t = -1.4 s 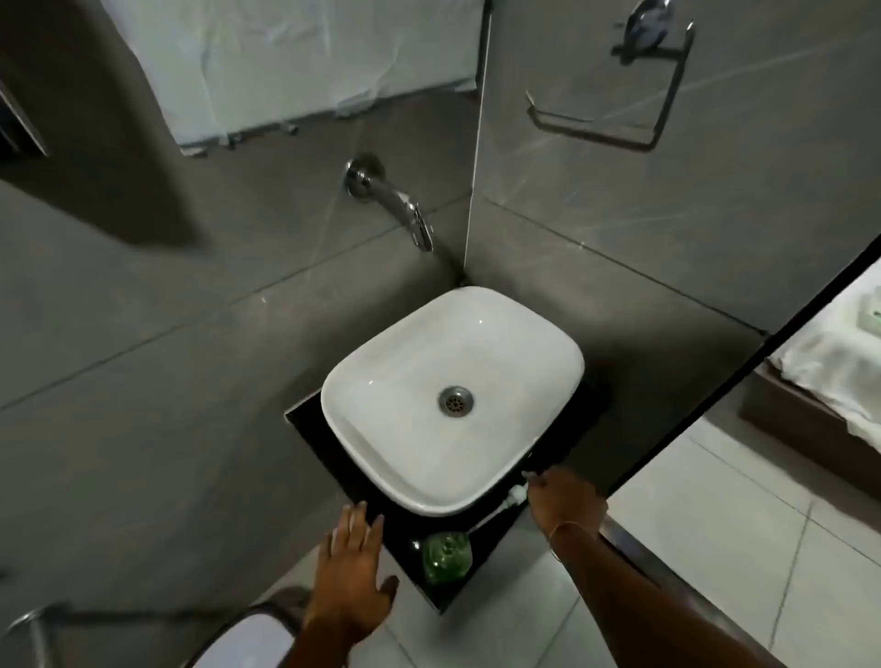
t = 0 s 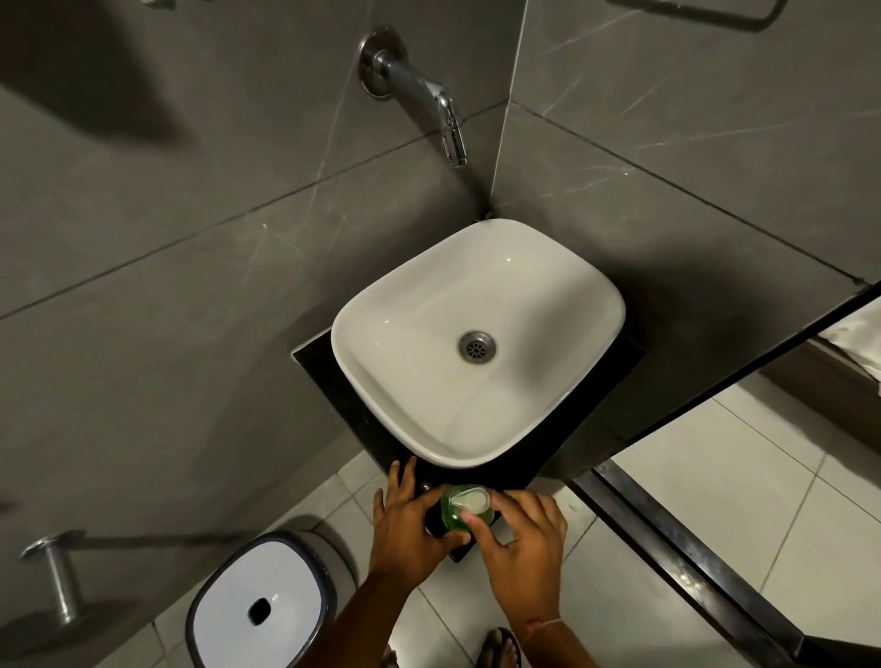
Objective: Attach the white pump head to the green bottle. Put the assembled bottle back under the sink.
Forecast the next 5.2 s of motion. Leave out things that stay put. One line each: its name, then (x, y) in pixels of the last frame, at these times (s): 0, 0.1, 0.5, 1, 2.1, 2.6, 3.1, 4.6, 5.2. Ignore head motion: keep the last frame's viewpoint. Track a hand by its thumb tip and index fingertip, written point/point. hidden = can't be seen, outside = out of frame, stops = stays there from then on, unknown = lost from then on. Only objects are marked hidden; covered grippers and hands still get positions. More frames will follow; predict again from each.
right hand: (466, 511)/(480, 494) (462, 513)/(477, 496) (446, 509)/(484, 516) (446, 498)/(481, 505) (454, 515)/(467, 483) (445, 511)/(471, 500) (450, 510)/(477, 506) (461, 511)/(467, 478) (494, 495)/(458, 502)

